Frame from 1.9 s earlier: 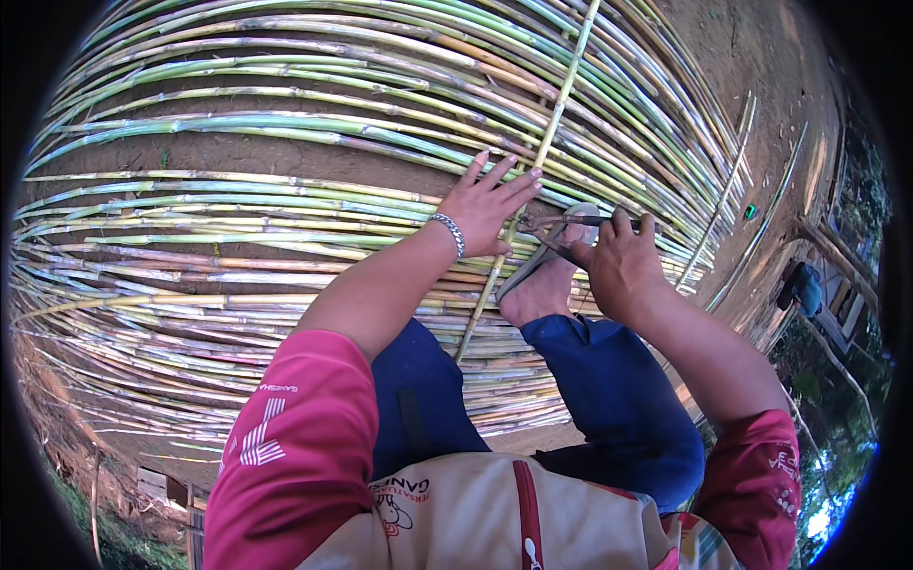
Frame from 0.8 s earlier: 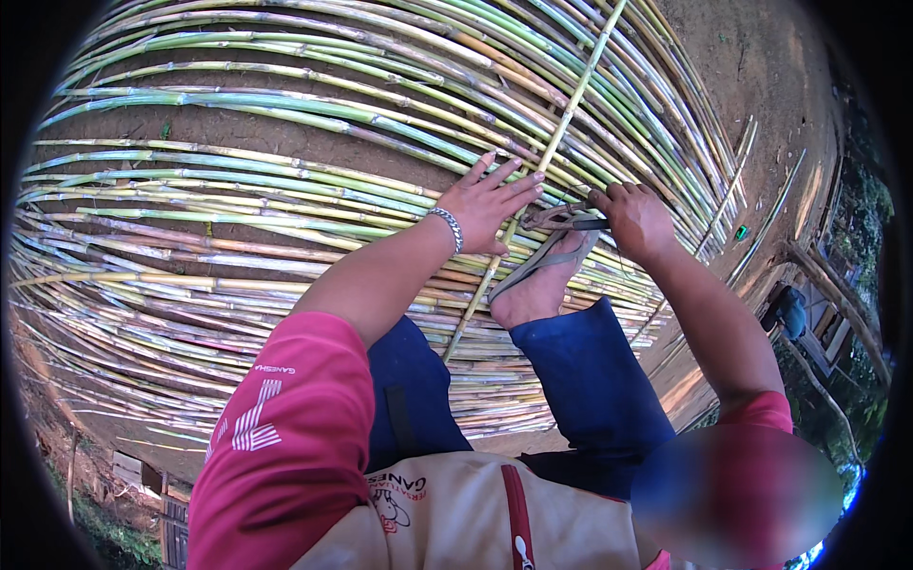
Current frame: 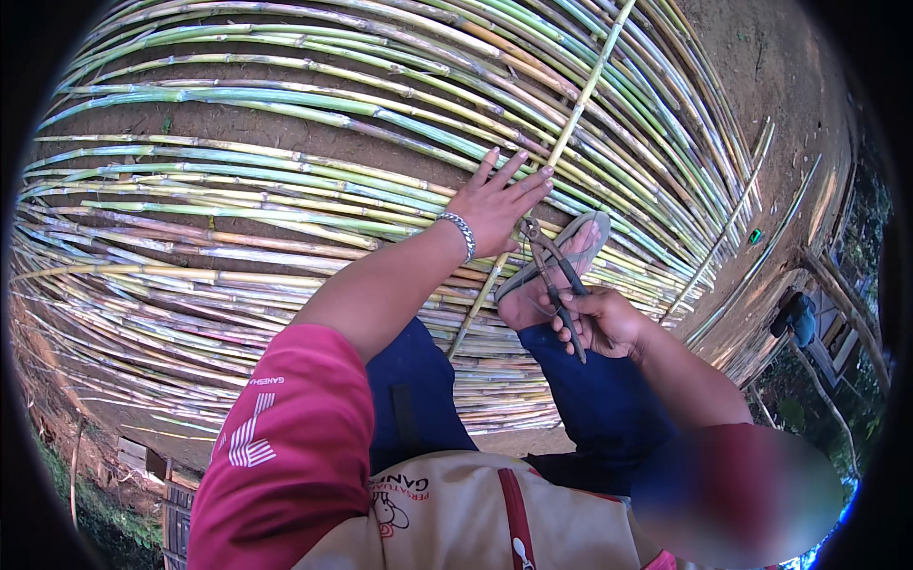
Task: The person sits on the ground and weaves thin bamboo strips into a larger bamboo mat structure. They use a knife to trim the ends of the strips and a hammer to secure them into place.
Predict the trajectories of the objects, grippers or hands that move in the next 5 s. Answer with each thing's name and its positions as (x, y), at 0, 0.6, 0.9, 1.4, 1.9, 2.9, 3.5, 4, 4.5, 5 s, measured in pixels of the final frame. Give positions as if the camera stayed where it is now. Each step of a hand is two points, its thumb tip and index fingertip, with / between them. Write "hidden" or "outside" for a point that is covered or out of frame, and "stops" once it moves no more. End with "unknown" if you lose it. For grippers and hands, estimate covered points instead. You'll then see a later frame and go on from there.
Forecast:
black-handled metal pincers: (553, 278) (562, 288) (565, 284) (583, 261) (591, 265) (525, 278) (588, 271) (547, 279) (537, 284) (565, 269)
left hand: (516, 240)/(545, 184) (541, 226)/(571, 241) (558, 237)/(568, 250) (562, 225)/(579, 229) (569, 227)/(581, 234) (545, 254)/(557, 266) (567, 228)/(577, 239) (562, 254)/(554, 263) (548, 249)/(554, 262) (570, 238)/(570, 261)
right hand: (563, 296)/(551, 308) (570, 312)/(559, 315) (567, 329)/(587, 303) (612, 303)/(613, 292) (608, 293)/(612, 267) (498, 325)/(499, 324) (597, 308)/(608, 280) (526, 335)/(538, 319) (523, 332)/(520, 330) (571, 327)/(578, 311)

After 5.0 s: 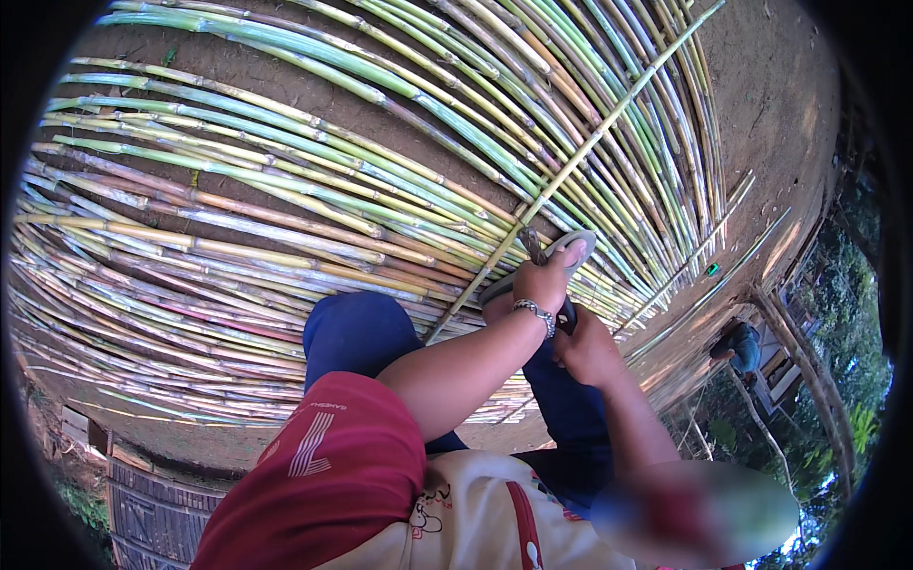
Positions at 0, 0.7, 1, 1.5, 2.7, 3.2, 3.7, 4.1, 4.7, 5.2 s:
black-handled metal pincers: (551, 279) (520, 281) (534, 290) (582, 280) (583, 263) (580, 262) (586, 259) (574, 249) (569, 248) (567, 272)
left hand: (560, 251)/(552, 271) (541, 278)/(526, 274) (544, 252)/(547, 268) (555, 236)/(572, 243) (570, 238)/(586, 257) (553, 267)/(544, 275) (574, 248)/(585, 259) (610, 263)/(596, 250) (609, 268)/(592, 254) (561, 258)/(560, 281)
right hand: (554, 336)/(558, 321) (484, 335)/(491, 328) (521, 337)/(519, 333) (597, 310)/(597, 307) (602, 303)/(600, 288) (598, 305)/(595, 292) (598, 306)/(597, 288) (602, 299)/(605, 276) (607, 297)/(608, 280) (589, 313)/(589, 301)

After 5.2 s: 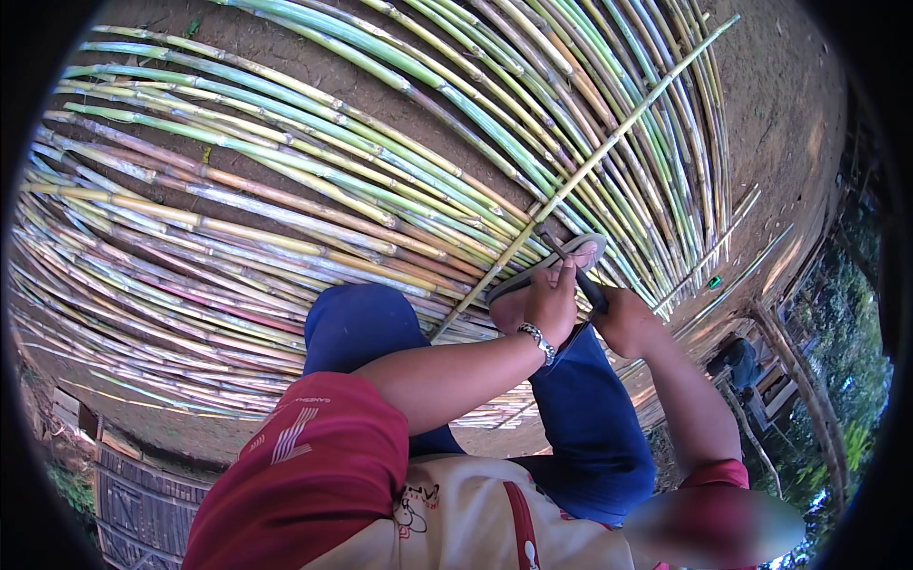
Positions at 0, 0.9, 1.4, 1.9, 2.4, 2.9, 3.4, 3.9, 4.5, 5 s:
black-handled metal pincers: (576, 274) (557, 285) (572, 286) (589, 274) (595, 281) (596, 277) (593, 304) (504, 354) (641, 304) (616, 272)
short piece of thin wire: hidden hidden hidden hidden hidden hidden hidden (432, 362) (571, 343) (590, 238)
left hand: (571, 259)/(568, 283) (564, 260)/(562, 281) (561, 238)/(570, 251) (576, 229)/(591, 248) (588, 234)/(583, 251) (595, 242)/(594, 250) (600, 282)/(602, 271) (431, 319)/(429, 337) (659, 243)/(631, 281) (671, 115)/(653, 153)
right hand: (597, 316)/(597, 303) (554, 325)/(550, 325) (584, 312)/(586, 304) (594, 316)/(604, 318) (588, 320)/(599, 325) (599, 315)/(609, 299) (583, 378)/(605, 343) (530, 399)/(537, 365) (618, 352)/(624, 333) (584, 306)/(590, 297)

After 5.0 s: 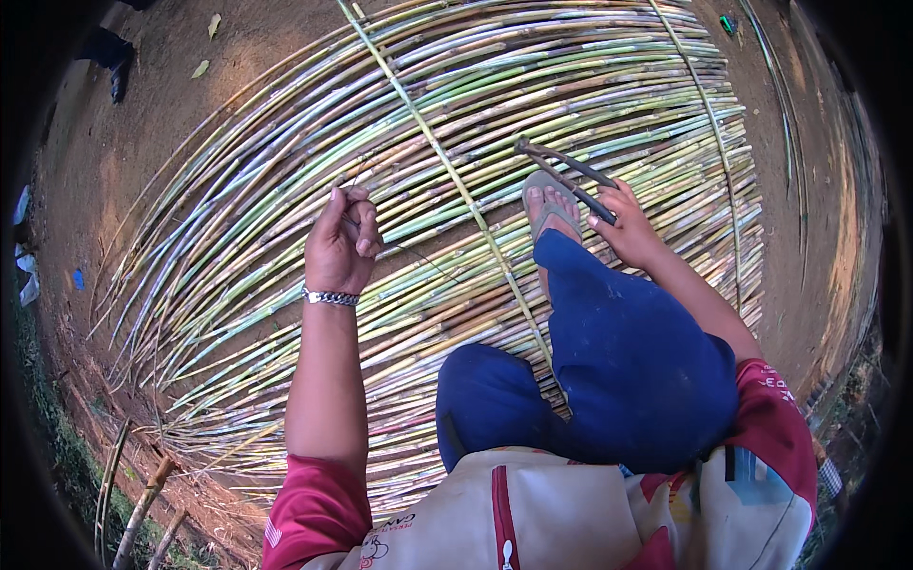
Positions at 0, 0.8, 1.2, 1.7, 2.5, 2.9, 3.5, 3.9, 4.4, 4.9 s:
black-handled metal pincers: (571, 177) (655, 210) stops
short piece of thin wire: (411, 252) (442, 184) hidden hidden hidden hidden hidden hidden hidden hidden
bunch of green bamboo canes: (435, 217) (435, 217) (451, 213) (460, 240) (462, 230) (467, 220) (449, 218) (454, 212) stops
left hand: (332, 189)/(363, 195) (419, 209)/(452, 207) (429, 205)/(414, 188) (476, 265)/(434, 216) (474, 270)/(435, 221) (427, 220)/(391, 179) (425, 221)/(388, 182) (426, 220)/(390, 180) (427, 222)/(391, 187) (426, 224)/(393, 190)
right hand: (594, 222)/(597, 208) (541, 229)/(534, 191) (615, 164)/(604, 174) (619, 210)/(616, 219) (479, 151)/(469, 132) (486, 162)/(472, 141) (483, 170)/(476, 154) stops

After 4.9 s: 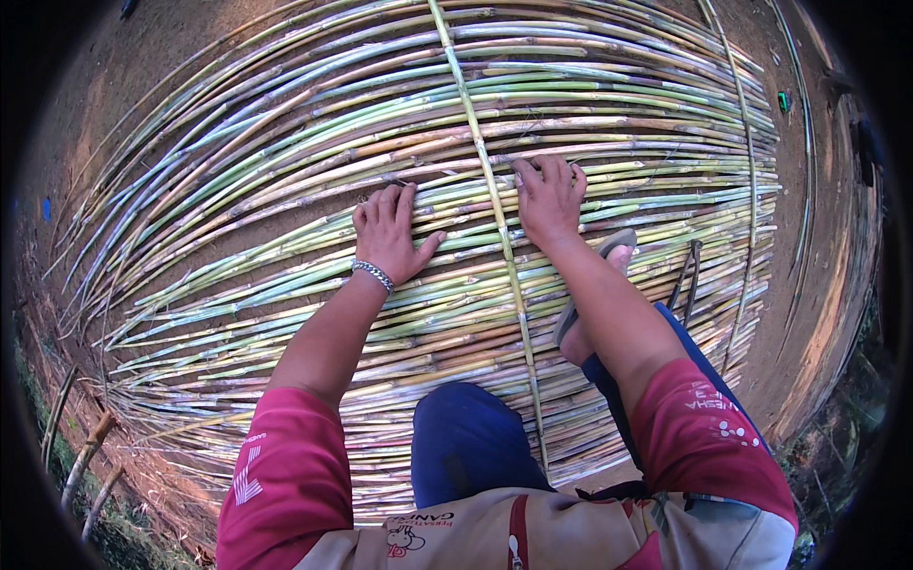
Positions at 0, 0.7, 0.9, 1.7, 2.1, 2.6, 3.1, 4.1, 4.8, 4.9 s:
right hand: (522, 186)/(516, 163) (522, 208)/(516, 176) (528, 208)/(522, 178) (521, 197)/(519, 166) (523, 189)/(521, 157) (517, 185)/(513, 153) (523, 220)/(518, 196) (556, 188)/(549, 184) (547, 186)/(542, 182) (544, 185)/(541, 182)

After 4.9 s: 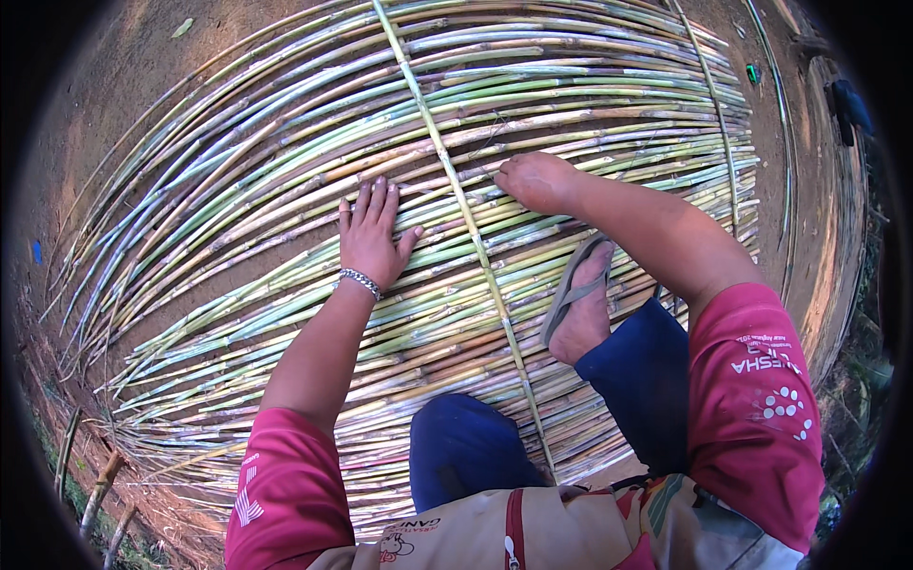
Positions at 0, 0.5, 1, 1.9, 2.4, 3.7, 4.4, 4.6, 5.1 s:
left hand: (415, 228)/(392, 186) (405, 219)/(407, 204) (397, 213)/(398, 207) (406, 214)/(401, 201) (405, 219)/(399, 204) (398, 215)/(406, 205) (445, 267)/(416, 197) unknown
right hand: (515, 188)/(512, 186) (513, 188)/(511, 185) (507, 181)/(504, 182) (516, 196)/(511, 193) (515, 188)/(510, 178) (515, 217)/(482, 188) (497, 208)/(481, 173) (484, 206)/(477, 173) (495, 207)/(489, 173)

